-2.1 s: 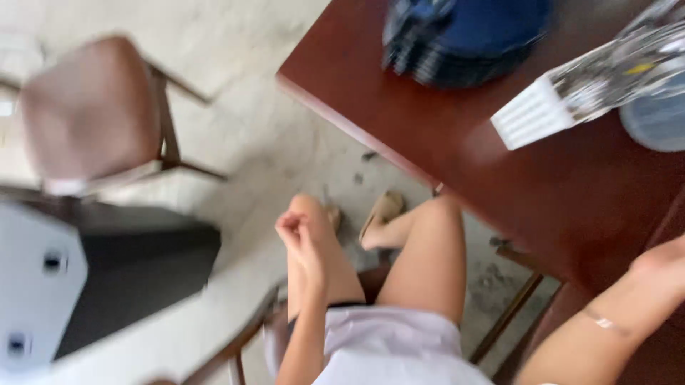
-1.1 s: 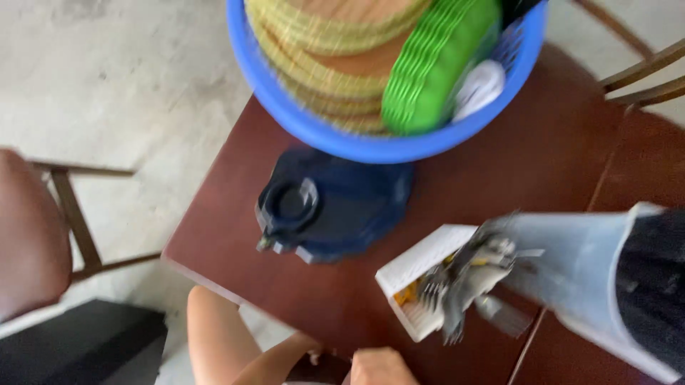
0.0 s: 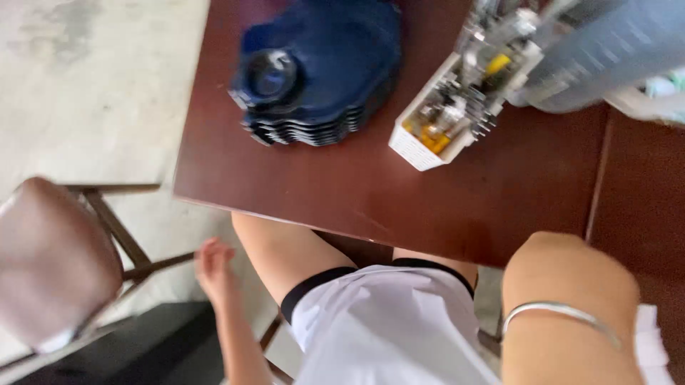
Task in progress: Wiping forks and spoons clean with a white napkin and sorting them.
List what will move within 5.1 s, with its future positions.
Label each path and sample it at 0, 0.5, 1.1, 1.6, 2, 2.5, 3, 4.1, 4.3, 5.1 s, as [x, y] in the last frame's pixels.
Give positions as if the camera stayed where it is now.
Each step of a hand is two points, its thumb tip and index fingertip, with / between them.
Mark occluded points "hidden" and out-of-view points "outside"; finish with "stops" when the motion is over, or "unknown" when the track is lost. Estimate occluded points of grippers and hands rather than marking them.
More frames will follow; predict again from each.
large black speaker: [144, 351] [144, 351] outside outside outside outside outside [103, 303] [106, 287] [103, 266]
left hand: [226, 246]/[220, 241] [26, 329]/[31, 324] [97, 346]/[58, 369] [126, 357]/[75, 379] [154, 342]/[96, 359] [148, 333]/[107, 333] [114, 303]/[129, 291] [140, 254]/[99, 246] [128, 242]/[88, 243] [102, 249]/[71, 253]
right hand: outside outside [343, 233]/[337, 231] [359, 186]/[356, 186] [308, 219]/[305, 215] [293, 227]/[289, 225] [286, 236]/[283, 234] [263, 258]/[262, 257] [255, 261]/[255, 259] [254, 268]/[255, 267]

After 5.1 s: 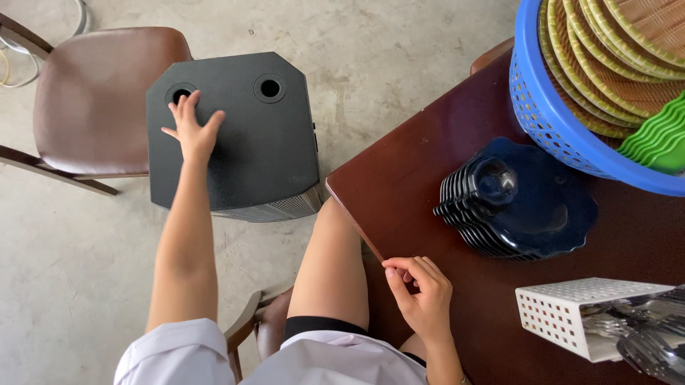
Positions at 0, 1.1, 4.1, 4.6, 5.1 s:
large black speaker: [236, 137] outside stops
white cutlery holder with forks: [599, 319] [599, 319] [661, 368] [681, 346] outside
left hand: [225, 117]/[199, 95] [570, 352]/[575, 362] outside outside outside
right hand: [389, 267]/[386, 266] outside unknown

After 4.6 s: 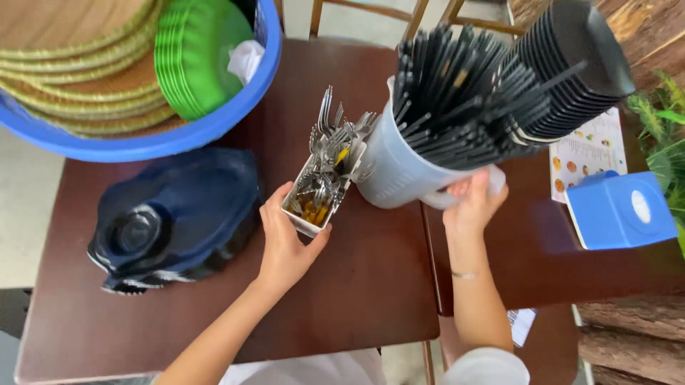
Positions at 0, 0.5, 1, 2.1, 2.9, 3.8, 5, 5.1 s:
large black speaker: [11, 337] [11, 337] [11, 337] [11, 337] [11, 337] outside outside outside
white cutlery holder with forks: [324, 182] [341, 104] [326, 106] stops
plastic pitcher of black chopsticks: [439, 134] [513, 140] [508, 110] [476, 128] stops
stack of black scalloped plates: [177, 220] [177, 220] [177, 220] [230, 228] [232, 220] stops
left hand: [329, 227]/[291, 184] [321, 133]/[286, 99] [328, 211]/[317, 151] [177, 241]/[159, 190] outside [26, 350]/outside outside outside
right hand: [487, 170]/[474, 182] [555, 181]/[538, 191] [567, 137]/[563, 142] [538, 179]/[550, 180] [286, 233]/[283, 221] [323, 219]/[322, 217] [346, 212]/[349, 211] [329, 209]/[332, 206]

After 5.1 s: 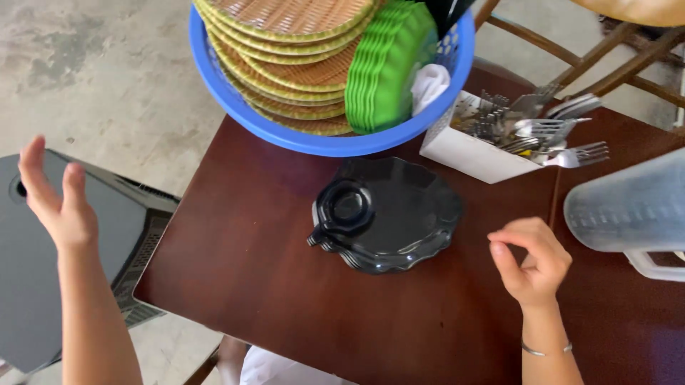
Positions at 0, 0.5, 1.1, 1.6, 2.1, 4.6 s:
white napkin: [429, 87] [429, 87] [471, 190] [432, 176] [604, 195] outside
left hand: [85, 167]/[47, 144] [380, 154]/[395, 146] [457, 160]/[459, 144] [470, 148]/[473, 138] [420, 210]/[430, 157] [459, 176]/[469, 140]
right hand: [494, 235]/[498, 233] [434, 72]/[444, 67] [556, 135]/[552, 143] [461, 174]/[487, 149] outside outside

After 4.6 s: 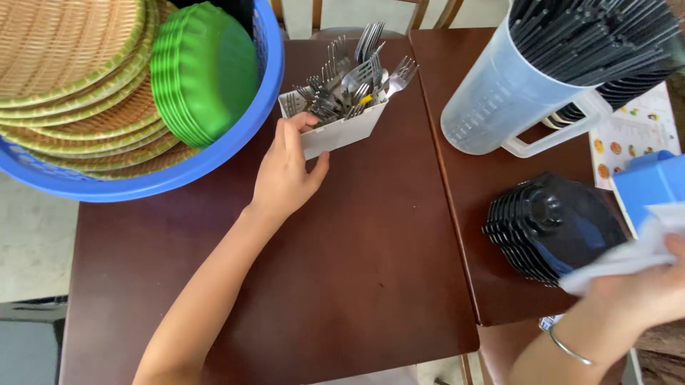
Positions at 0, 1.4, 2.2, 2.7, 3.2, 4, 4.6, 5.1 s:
white cutlery holder with forks: [337, 115] [332, 64] stops
white napkin: [632, 255] [375, 118] [359, 145] [520, 126] [512, 133] [385, 132] [375, 118] [379, 133]
metal fork: hidden [358, 105] [353, 97] [556, 111] [563, 105] [390, 101] [383, 74] [393, 104]
left hand: [325, 155]/[309, 120] [354, 117]/[376, 117] [346, 113]/[337, 54] [318, 112]/[300, 32] [311, 132]/[280, 53] [372, 143]/[373, 150] [339, 114]/[335, 117] [333, 132]/[325, 140]
right hand: [677, 246]/[679, 250] [404, 76]/[379, 89] [358, 104]/[350, 88] [571, 55]/[559, 57] [606, 73]/[583, 85] [405, 68]/[398, 59] [394, 96]/[381, 57] [404, 106]/[393, 108]

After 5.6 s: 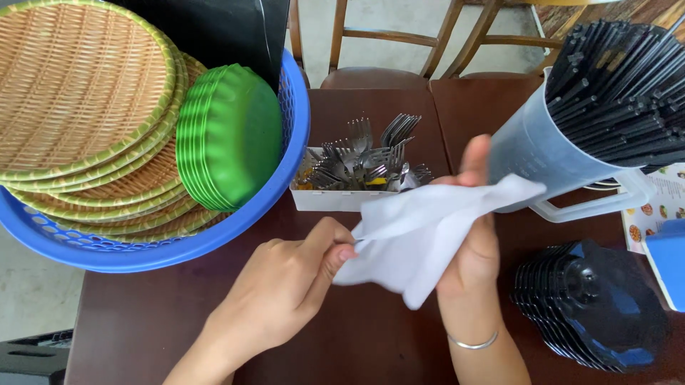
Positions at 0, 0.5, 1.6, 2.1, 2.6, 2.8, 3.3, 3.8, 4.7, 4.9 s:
white napkin: [423, 235] [411, 214] [393, 222] [377, 232] [370, 236] [359, 241] [356, 242] [351, 250] [346, 235] [331, 250]
metal fork: [396, 230] [395, 225] [373, 237] [360, 250] [363, 248] [359, 250] [359, 251] [364, 250] [367, 253] [371, 244]
left hand: [348, 252]/[344, 248] [362, 253]/[362, 251] [344, 262]/[332, 278] [338, 277]/[329, 291] [338, 274]/[323, 294] [336, 277]/[318, 294] [336, 276]/[317, 295] [336, 275]/[323, 295] [338, 275]/[327, 296] [338, 278]/[332, 294]
right hand: [478, 206]/[493, 150] [437, 193]/[427, 177] [407, 202]/[392, 197] [397, 212]/[384, 217] [388, 219]/[373, 221] [376, 229]/[363, 230] [379, 232]/[365, 233] [381, 226]/[364, 226] [386, 231]/[377, 239] [369, 246]/[358, 251]

